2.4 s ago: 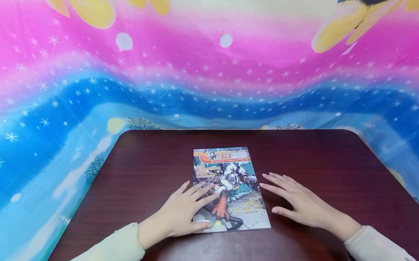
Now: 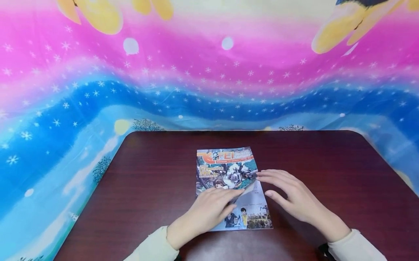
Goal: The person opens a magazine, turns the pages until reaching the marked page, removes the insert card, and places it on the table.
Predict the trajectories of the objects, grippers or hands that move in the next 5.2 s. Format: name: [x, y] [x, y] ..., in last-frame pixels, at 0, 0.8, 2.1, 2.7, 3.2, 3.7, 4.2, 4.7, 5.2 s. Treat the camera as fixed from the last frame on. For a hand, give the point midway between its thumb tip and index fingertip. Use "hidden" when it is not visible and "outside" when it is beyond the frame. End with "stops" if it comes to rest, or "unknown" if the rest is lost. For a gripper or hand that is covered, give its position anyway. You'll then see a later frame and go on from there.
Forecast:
illustrated magazine: [230, 187] [225, 186] [197, 185] stops
left hand: [243, 199] [201, 170] [137, 188] [140, 205] [142, 209] [142, 209] [156, 205] [183, 200] [222, 192]
right hand: [263, 186] [265, 193] [260, 207] [258, 213] [257, 210] [255, 205] [254, 198] [250, 192] [245, 187]

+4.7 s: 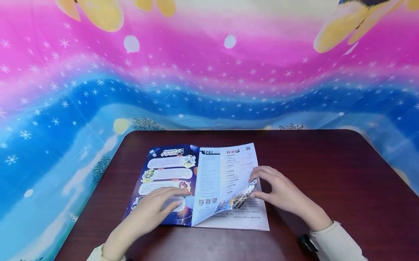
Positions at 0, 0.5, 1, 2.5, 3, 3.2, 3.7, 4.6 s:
left hand: [186, 199] [225, 191] [240, 193] [187, 179] [161, 181] [156, 185] [145, 195] [145, 210]
right hand: [252, 190] [248, 185] [245, 182] [258, 179] [261, 192] [261, 198] [262, 210] [261, 214]

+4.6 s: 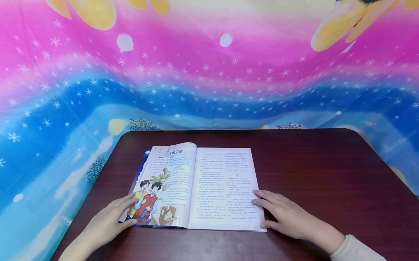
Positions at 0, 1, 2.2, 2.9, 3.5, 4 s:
left hand: [141, 212] [173, 207] [232, 195] [215, 187] [172, 185] [149, 191]
right hand: [258, 215] [256, 202] [235, 188] [242, 181] [254, 192] [259, 204]

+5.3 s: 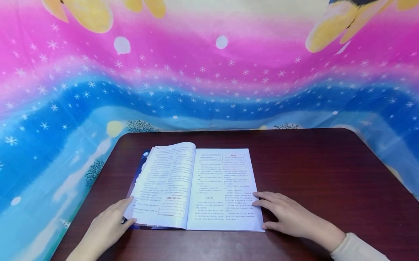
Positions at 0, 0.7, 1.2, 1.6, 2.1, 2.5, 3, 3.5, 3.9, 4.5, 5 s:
left hand: [135, 210] [139, 214] [139, 215] [140, 215] [164, 199] [194, 192] [223, 196] [228, 198] [220, 192] [186, 175] [150, 185]
right hand: [260, 218] [260, 216] [257, 210] [254, 200] [246, 189] [241, 187] [234, 186] [232, 187] [232, 184] [243, 183] [252, 189]

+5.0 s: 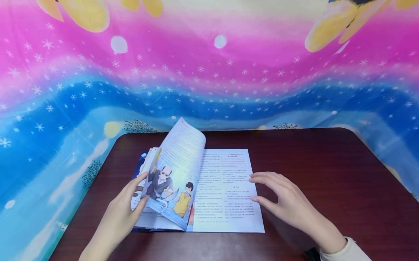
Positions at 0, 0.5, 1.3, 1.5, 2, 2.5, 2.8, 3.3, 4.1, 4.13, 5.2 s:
left hand: [148, 186] [136, 197] [134, 213] [134, 215] [137, 218] [139, 219] [144, 220] [142, 217] [183, 194] [185, 194] [233, 196]
right hand: [252, 190] [257, 198] [258, 213] [258, 216] [259, 217] [259, 215] [262, 211] [262, 207] [258, 197] [257, 197] [244, 185]

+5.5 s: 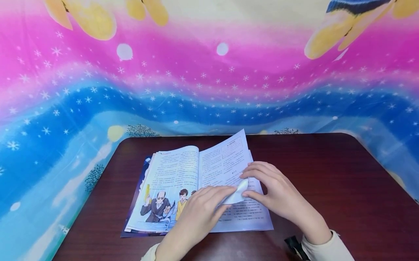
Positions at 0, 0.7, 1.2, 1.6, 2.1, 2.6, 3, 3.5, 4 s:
left hand: [236, 199] [209, 182] [172, 185] [157, 193] [147, 202] [144, 213] stops
right hand: [245, 188] [252, 177] [258, 183] [263, 194] [265, 206] [266, 212] [265, 213] [265, 212] [263, 206]

